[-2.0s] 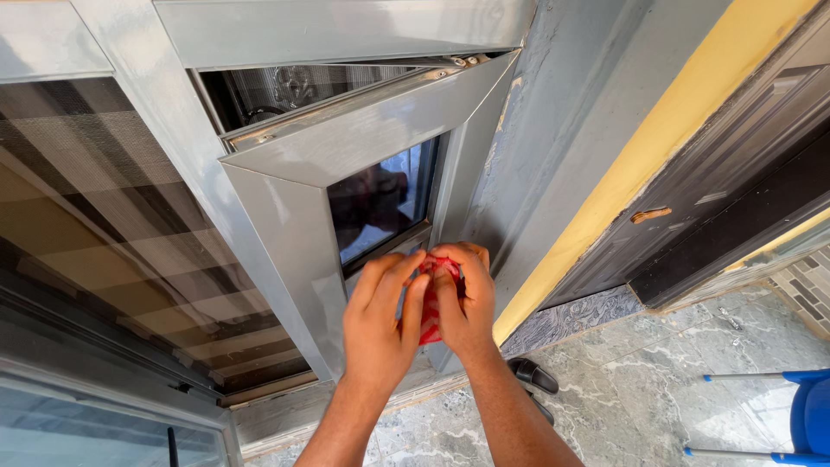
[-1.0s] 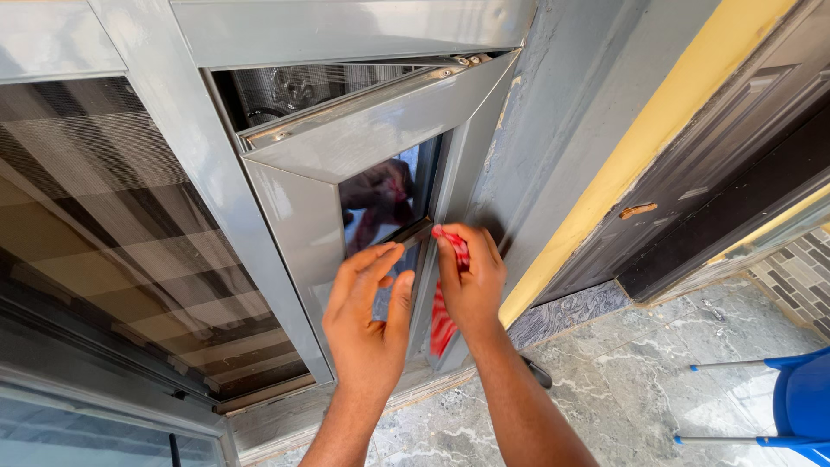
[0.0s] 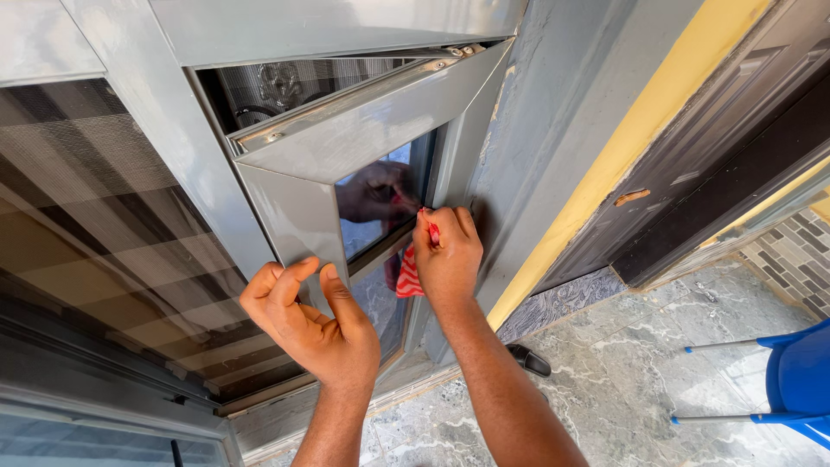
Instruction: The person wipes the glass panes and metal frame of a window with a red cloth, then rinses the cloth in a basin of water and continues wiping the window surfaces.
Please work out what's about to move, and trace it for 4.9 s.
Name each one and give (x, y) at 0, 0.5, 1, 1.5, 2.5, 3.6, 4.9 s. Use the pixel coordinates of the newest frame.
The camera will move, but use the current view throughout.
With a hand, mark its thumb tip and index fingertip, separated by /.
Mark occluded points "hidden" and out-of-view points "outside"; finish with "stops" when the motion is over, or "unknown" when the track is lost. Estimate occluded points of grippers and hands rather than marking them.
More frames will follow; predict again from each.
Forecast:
red patterned cloth: (412, 266) (415, 277) (407, 276) (406, 278) (410, 285) (406, 272) (409, 273)
grey metal window sash with two glass panes: (383, 246) (375, 251) (370, 252) (366, 252) (366, 259) (368, 261) (374, 263)
left hand: (327, 275)/(308, 261) (319, 291)/(310, 273) (315, 289)/(310, 270) (310, 290)/(310, 273) (376, 165)/(397, 124) (339, 151)/(345, 100) (345, 156)/(359, 104)
right hand: (420, 215)/(428, 217) (414, 219)/(418, 212) (408, 220)/(413, 214) (408, 217)/(413, 212) (414, 233)/(416, 224) (408, 219)/(409, 209) (417, 239)/(417, 226)

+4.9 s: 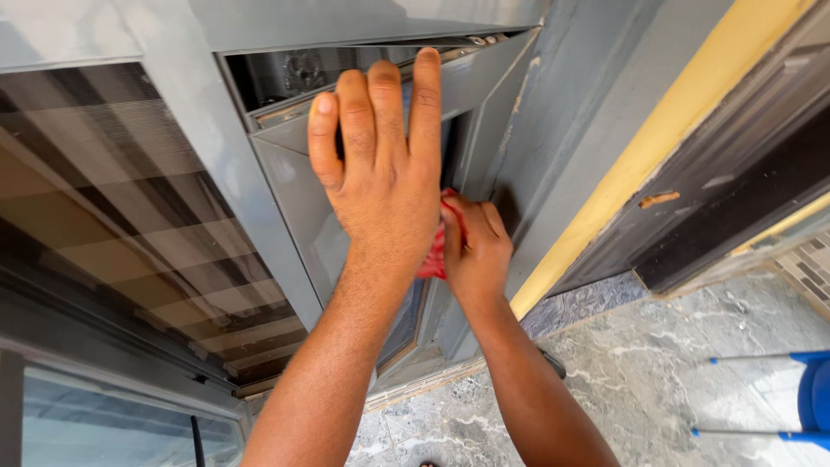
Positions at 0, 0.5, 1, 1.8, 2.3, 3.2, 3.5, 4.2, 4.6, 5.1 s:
red patterned cloth: (440, 243) (419, 283) (421, 285) (423, 288) (423, 287) (393, 339) (383, 357) (464, 204) (457, 254) (451, 258)
grey metal window sash with two glass panes: (405, 233) (402, 234) (409, 234) (411, 234) (416, 231) (418, 231) (425, 230) (428, 229) (425, 232) (430, 227)
left hand: (391, 119)/(410, 66) (390, 110)/(402, 59) (395, 117)/(409, 64) (405, 122)/(416, 71) (400, 123)/(420, 65) (393, 112)/(419, 55) (394, 116)/(422, 51) (399, 122)/(419, 57) (405, 123)/(420, 62) (422, 120)/(421, 68)
right hand: (449, 210)/(450, 197) (437, 247)/(424, 223) (420, 261)/(408, 245) (452, 239)/(441, 215) (445, 243)/(439, 223) (359, 287)/(373, 275) (386, 313)/(374, 300) (459, 221)/(482, 183) (451, 269)/(467, 237) (446, 283)/(461, 242)

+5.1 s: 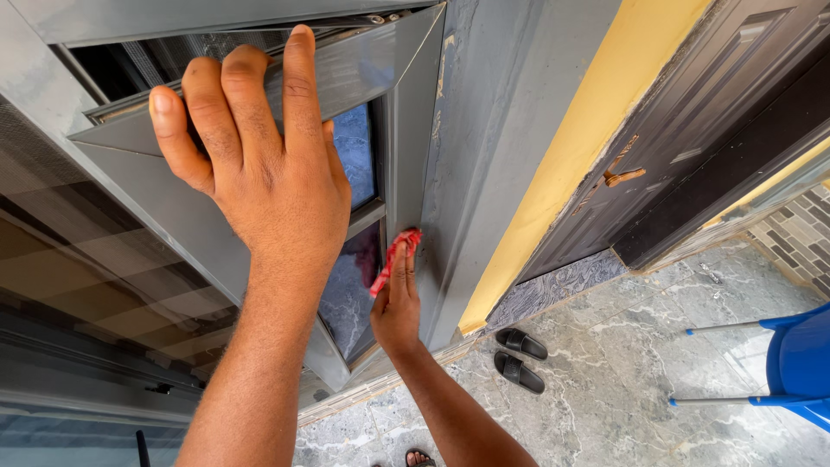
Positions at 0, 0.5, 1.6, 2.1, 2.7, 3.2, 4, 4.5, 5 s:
red patterned cloth: (396, 257) (365, 238) (311, 143) (93, 173) (84, 100) (330, 153) (268, 257) (237, 137) (192, 165)
grey metal window sash with two glass panes: (340, 233) (339, 233) (320, 221) (301, 230) (278, 233) (277, 234) (283, 231) (277, 231) (285, 238)
left hand: (305, 114)/(288, 53) (292, 116)/(289, 48) (200, 206)/(182, 37) outside outside outside/(7, 143) outside/(32, 127) outside/(38, 124) outside/(55, 140)
right hand: (393, 283)/(405, 240) (364, 279)/(364, 238) (287, 197)/(307, 141) (137, 218)/(67, 193) (73, 222)/(25, 119) (274, 199)/(321, 134) (223, 304)/(244, 256) (178, 227)/(215, 138) (162, 264)/(167, 176)

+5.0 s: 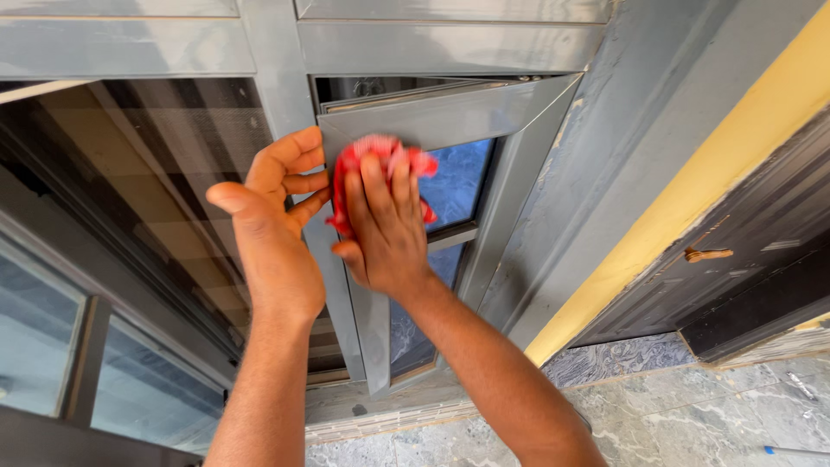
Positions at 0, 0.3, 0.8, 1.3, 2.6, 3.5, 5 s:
red patterned cloth: (376, 171) (472, 95) (432, 229) (427, 228) (398, 246) (479, 168) (366, 210)
grey metal window sash with two glass panes: (425, 243) (418, 247) (419, 236) (406, 237) (392, 246) (405, 245) (412, 259)
left hand: (218, 191)/(314, 138) (216, 202)/(297, 145) (253, 183)/(294, 140) (279, 187)/(282, 138) (250, 203)/(245, 139) (260, 210)/(265, 142) (253, 230)/(274, 150)
right hand: (338, 245)/(354, 176) (396, 159)/(456, 82) (391, 270)/(434, 223) (411, 257)/(431, 220) (389, 275)/(396, 237) (469, 199)/(479, 152) (361, 249)/(345, 225)

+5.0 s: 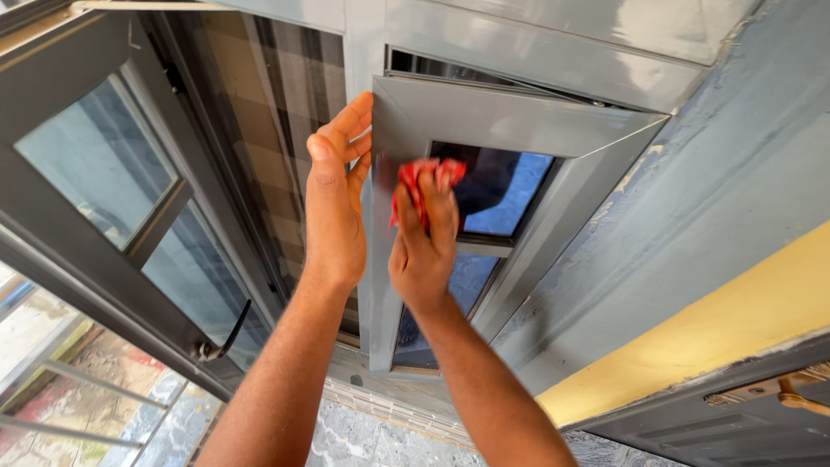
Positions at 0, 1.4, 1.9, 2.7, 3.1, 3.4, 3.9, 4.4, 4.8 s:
red patterned cloth: (425, 182) (393, 200) (430, 124) (430, 250) (398, 331) (354, 423) outside outside outside
grey metal window sash with two glass panes: (454, 245) (463, 249) (459, 246) (469, 251) (503, 254) (503, 254) (503, 254) (503, 254) hidden
left hand: (311, 143)/(362, 98) (307, 134)/(370, 99) (311, 144)/(357, 98) (346, 156)/(362, 107) (296, 341)/(341, 282) (262, 458)/(304, 408) outside outside outside
right hand: (409, 216)/(401, 187) (402, 244)/(377, 221) (431, 175)/(404, 139) (427, 277)/(415, 248) (430, 322)/(402, 309) (374, 403)/(343, 403) outside outside outside

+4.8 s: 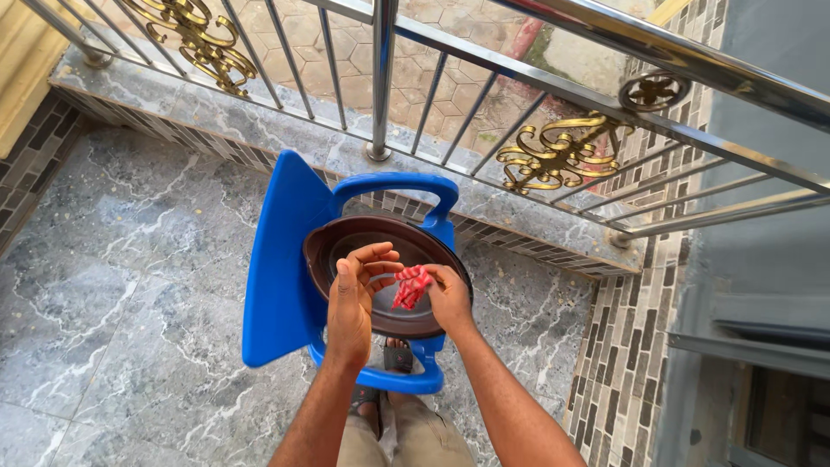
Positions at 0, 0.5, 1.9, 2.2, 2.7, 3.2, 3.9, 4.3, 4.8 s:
red patterned cloth: (412, 285) (378, 292) (368, 286) (395, 285) (366, 294) (358, 289) (357, 317) (358, 292) (347, 275)
left hand: (337, 263)/(387, 248) (296, 233)/(344, 219) (283, 229)/(329, 217) (275, 234)/(321, 221) (292, 228)/(335, 216) (286, 232)/(329, 220) (263, 242)/(312, 228) (245, 222)/(306, 205) (200, 192)/(283, 173)
right hand: (425, 277)/(421, 268) (376, 301)/(381, 269) (357, 280)/(355, 292) (376, 294)/(385, 298) (362, 289)/(358, 287) (352, 276)/(352, 287) (348, 298)/(346, 302) (348, 276)/(352, 275) (334, 257)/(336, 280)

